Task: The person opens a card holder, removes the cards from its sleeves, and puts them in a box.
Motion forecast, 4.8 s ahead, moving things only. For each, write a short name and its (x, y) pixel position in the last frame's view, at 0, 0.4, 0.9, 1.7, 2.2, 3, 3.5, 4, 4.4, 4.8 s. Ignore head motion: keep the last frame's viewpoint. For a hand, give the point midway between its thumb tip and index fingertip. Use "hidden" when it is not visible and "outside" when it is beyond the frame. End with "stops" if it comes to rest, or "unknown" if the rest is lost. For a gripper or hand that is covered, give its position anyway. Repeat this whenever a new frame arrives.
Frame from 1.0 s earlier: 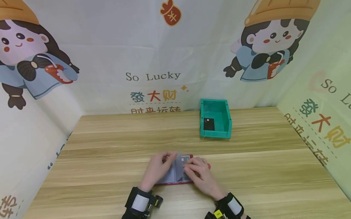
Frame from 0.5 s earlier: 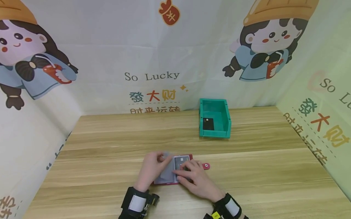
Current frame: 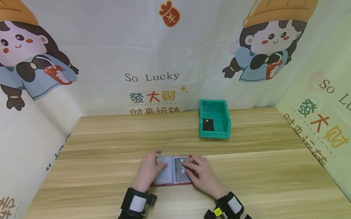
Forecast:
black VIP card: (182, 169) (182, 169) (181, 170) (180, 171) (179, 171) (178, 171) (176, 171) (173, 171) (169, 170) (168, 168)
left hand: (161, 154) (161, 156) (169, 162) (170, 164) (169, 163) (168, 162) (166, 161) (163, 161) (160, 161) (159, 159)

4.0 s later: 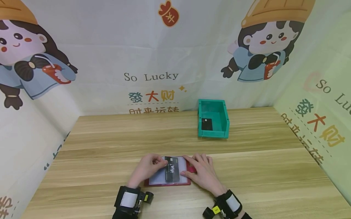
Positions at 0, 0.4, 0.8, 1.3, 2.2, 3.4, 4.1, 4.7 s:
black VIP card: (172, 170) (167, 169) (167, 167) (180, 167) (187, 156) (208, 113) (207, 121) (206, 124)
left hand: (162, 161) (158, 160) (158, 158) (169, 158) (170, 162) stops
right hand: (178, 160) (178, 161) (179, 159) (180, 163) (186, 154) (205, 114) (204, 120) (205, 124)

